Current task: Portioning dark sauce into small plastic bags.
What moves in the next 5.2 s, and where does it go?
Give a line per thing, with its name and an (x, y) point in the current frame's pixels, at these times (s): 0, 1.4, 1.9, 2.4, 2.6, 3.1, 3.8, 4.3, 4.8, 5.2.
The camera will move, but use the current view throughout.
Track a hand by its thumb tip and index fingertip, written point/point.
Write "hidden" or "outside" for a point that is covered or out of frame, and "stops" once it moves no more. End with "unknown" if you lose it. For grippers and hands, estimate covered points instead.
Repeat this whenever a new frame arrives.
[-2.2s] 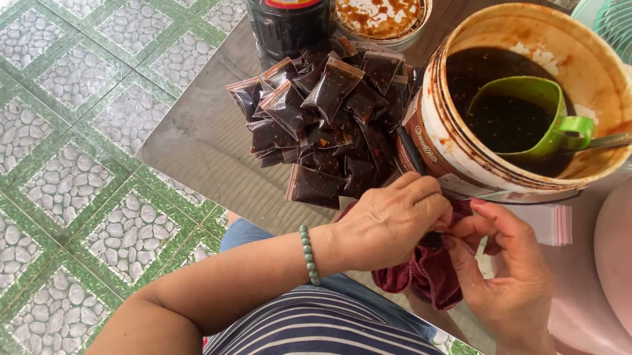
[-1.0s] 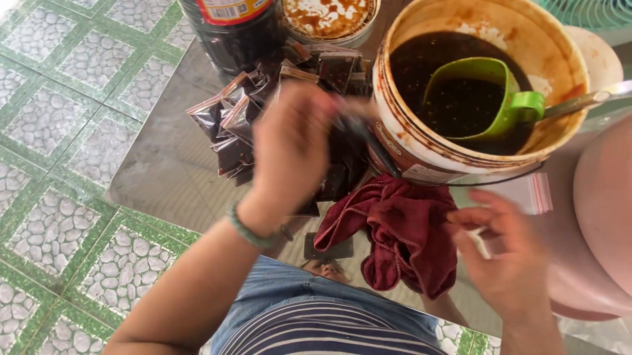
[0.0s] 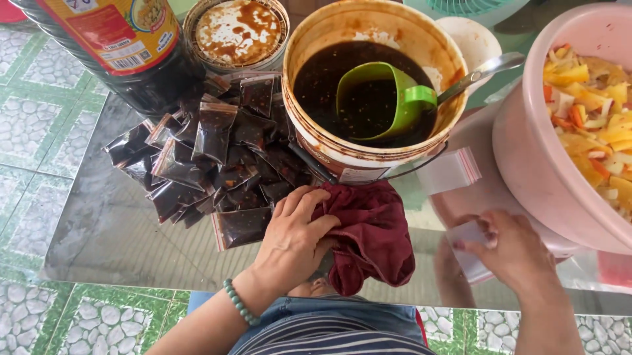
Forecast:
small clear zip bag: (471, 250) hidden hidden (314, 218) (300, 206) (328, 224) (255, 171) (255, 164) (256, 187) (254, 185)
green plastic measuring cup: (375, 102) (375, 102) (375, 102) (375, 102) (375, 102) (375, 102) (377, 118) (377, 83) (383, 62) (418, 39)
dark red cloth: (365, 232) (341, 242) stops

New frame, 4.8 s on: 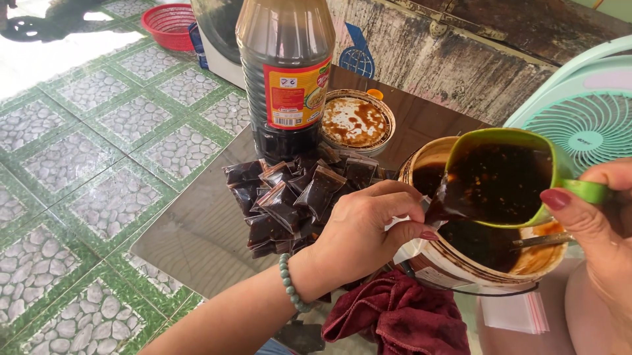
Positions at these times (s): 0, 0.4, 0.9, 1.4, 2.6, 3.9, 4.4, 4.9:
small clear zip bag: (415, 242) (417, 239) (423, 239) (425, 252) (416, 280) (363, 183) stops
small clear zip bag: (515, 312) (515, 312) (515, 312) (515, 312) (515, 312) (515, 312) (512, 287) (468, 293)
green plastic measuring cup: (502, 177) (525, 166) (475, 212) (473, 208) stops
dark red cloth: (403, 316) (403, 316) (403, 316) (403, 316) (403, 316) (426, 301) (418, 331) (418, 331)
left hand: (429, 232)/(417, 222) (426, 233)/(415, 224) (431, 237)/(422, 229) (411, 236)/(424, 219) (411, 272)/(403, 271) (376, 195)/(362, 171) (385, 230)/(375, 209) (434, 297)/(434, 290)
right hand: (558, 199)/(583, 203) (580, 190)/(584, 200) (503, 211)/(515, 204) (440, 260)/(445, 239) (423, 283)/(437, 236) (438, 308)/(443, 293) (526, 299)/(540, 294) (495, 296)/(502, 280)

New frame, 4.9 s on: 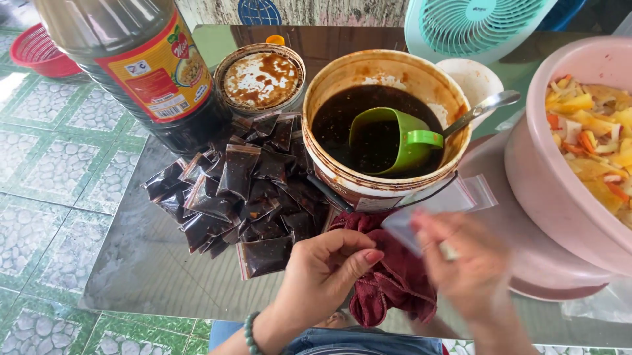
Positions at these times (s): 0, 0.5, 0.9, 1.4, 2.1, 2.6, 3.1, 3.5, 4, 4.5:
small clear zip bag: (407, 229) (352, 228) (347, 229) (347, 228) (346, 228) (341, 227) (338, 227) (334, 225) (344, 245) (354, 254)
left hand: (368, 253)/(369, 244) (348, 241)/(354, 241) (344, 243)/(351, 241) (342, 243)/(348, 242) (341, 242)/(346, 243) (346, 246)/(347, 243) (345, 249)/(343, 248) (343, 259)/(345, 256) (341, 268)/(335, 272) (359, 284)/(355, 275)
right hand: (426, 224)/(426, 207) (359, 258)/(359, 236) (358, 262)/(353, 244) (362, 254)/(354, 242) (359, 253)/(354, 243) (360, 252)/(357, 234) (363, 257)/(355, 244) (353, 260)/(350, 241) (360, 250)/(351, 233) (373, 253)/(359, 237)

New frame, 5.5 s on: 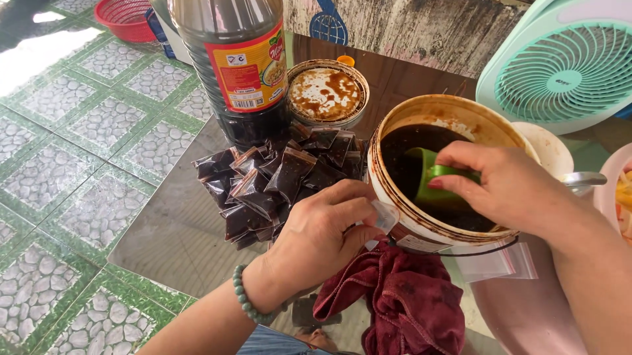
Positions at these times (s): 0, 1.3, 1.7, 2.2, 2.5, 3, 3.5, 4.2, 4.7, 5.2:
small clear zip bag: (380, 222) (398, 216) (397, 218) (396, 235) (395, 244) (392, 260) (385, 276) (385, 281) (385, 282) (378, 279)
green plastic measuring cup: (434, 179) (482, 134) (462, 146) (437, 178) stops
left hand: (380, 235)/(368, 223) (401, 212)/(384, 204) (400, 222)/(381, 212) (395, 238)/(379, 228) (392, 253)/(383, 244) (379, 270)/(384, 242) (376, 267)/(378, 261) (378, 275)/(379, 269) (382, 274)/(382, 271) (372, 259)/(370, 262)
right hand: (440, 188)/(447, 174) (537, 140)/(552, 148) (519, 142)/(525, 139) (420, 238)/(423, 187) (386, 267)/(392, 239) (406, 274)/(404, 261) (403, 285)/(401, 270) (394, 285)/(395, 257) (389, 282)/(393, 260) (389, 285)/(392, 261)

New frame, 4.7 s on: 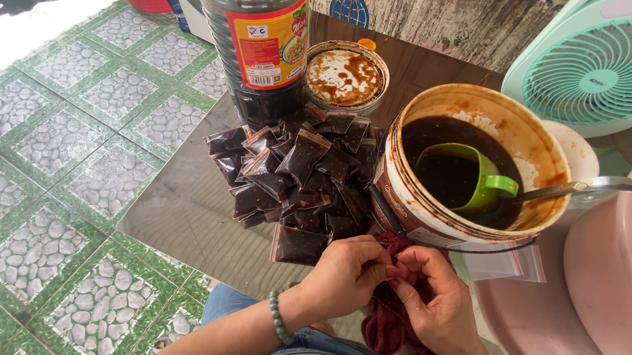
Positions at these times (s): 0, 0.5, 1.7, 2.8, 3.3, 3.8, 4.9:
small clear zip bag: (390, 280) (383, 276) (354, 219) (359, 230) stops
dark red cloth: (390, 316) (390, 316) (385, 288) (407, 294) (407, 303) (420, 296) (425, 298)
left hand: (390, 272)/(390, 269) (380, 256)/(377, 259) (357, 212)/(344, 209) (381, 284)/(389, 277) (407, 286)/(423, 256) (397, 291)/(417, 275) (392, 320)/(410, 277)
right hand: (395, 280)/(401, 258) (394, 283)/(400, 259) (394, 273)/(406, 254) (427, 290)/(422, 275) (432, 295)/(435, 272) (482, 304)/(490, 274) (464, 259)/(476, 248)

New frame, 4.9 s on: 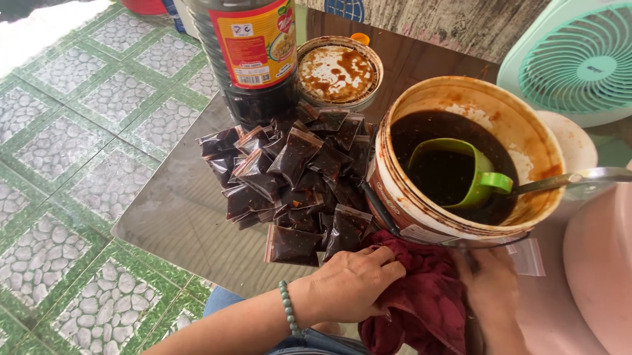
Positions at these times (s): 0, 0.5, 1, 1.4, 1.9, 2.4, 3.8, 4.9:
small clear zip bag: (489, 254) (490, 273) (399, 290) (392, 308) (389, 272) (385, 264) (374, 250) (350, 249)
dark red cloth: (417, 296) (392, 308) stops
left hand: (385, 318)/(403, 275) (413, 319)/(412, 257) (396, 273)/(399, 265) (384, 278)/(388, 268) (394, 281)/(390, 271) (387, 270)/(380, 269) (377, 269)/(380, 268) (362, 284)/(356, 285)
right hand: (461, 255)/(473, 243) (491, 252)/(498, 251) (401, 303)/(400, 289) (405, 297)/(405, 276) (409, 276)/(410, 259) (401, 269)/(400, 251) (384, 286)/(384, 261) (370, 278)/(366, 252)

